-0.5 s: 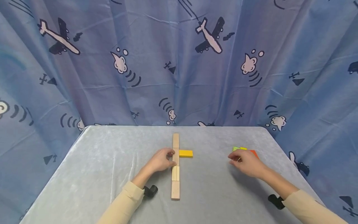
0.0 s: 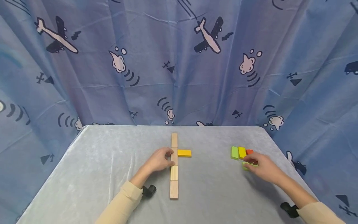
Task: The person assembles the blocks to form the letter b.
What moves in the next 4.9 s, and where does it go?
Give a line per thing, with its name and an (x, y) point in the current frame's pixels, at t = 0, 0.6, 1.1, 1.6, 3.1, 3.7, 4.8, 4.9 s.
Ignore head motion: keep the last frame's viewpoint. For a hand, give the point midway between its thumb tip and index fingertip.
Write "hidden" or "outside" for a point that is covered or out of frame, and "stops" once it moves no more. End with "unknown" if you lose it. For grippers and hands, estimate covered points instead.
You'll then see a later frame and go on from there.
light green block: (247, 166) (250, 166) (248, 166) (240, 167) (201, 155) stops
right hand: (248, 163) (259, 165) (256, 168) (247, 169) (209, 156) (206, 158) (227, 153) (229, 152)

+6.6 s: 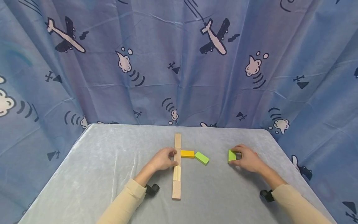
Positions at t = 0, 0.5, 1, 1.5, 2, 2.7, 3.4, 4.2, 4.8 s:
light green block: (232, 156) (224, 160) (217, 165) (213, 170) stops
right hand: (235, 156) (227, 159) (220, 165) (217, 171) (215, 172) (219, 169) (235, 154) (248, 153) (247, 156)

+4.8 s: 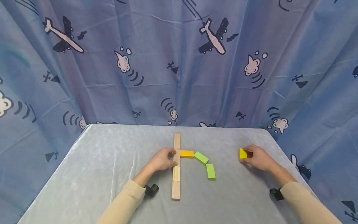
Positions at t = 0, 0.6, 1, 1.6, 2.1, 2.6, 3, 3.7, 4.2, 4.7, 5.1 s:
yellow block: (243, 154) (239, 155) (233, 158) (224, 166) (214, 180) (211, 189) (210, 189) (207, 188) stops
right hand: (246, 155) (242, 155) (237, 157) (227, 167) (217, 182) (214, 192) (215, 192) (222, 182) (242, 165) (255, 157) (261, 157)

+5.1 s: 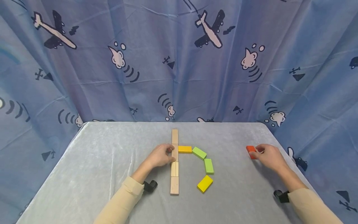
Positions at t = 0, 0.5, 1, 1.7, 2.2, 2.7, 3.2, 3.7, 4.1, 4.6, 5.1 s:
red block: (252, 152) (252, 151) (244, 152) (226, 154) (211, 161) (197, 170) (189, 182) (187, 188) stops
right hand: (258, 152) (259, 153) (252, 153) (232, 155) (217, 161) (203, 172) (195, 183) (193, 189) (193, 191) (201, 185) (211, 185)

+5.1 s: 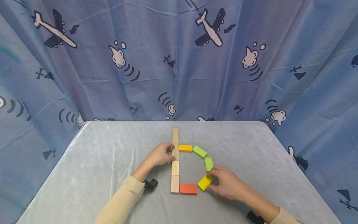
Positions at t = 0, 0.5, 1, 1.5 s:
right hand: (212, 184) (212, 180) (215, 165) (213, 166)

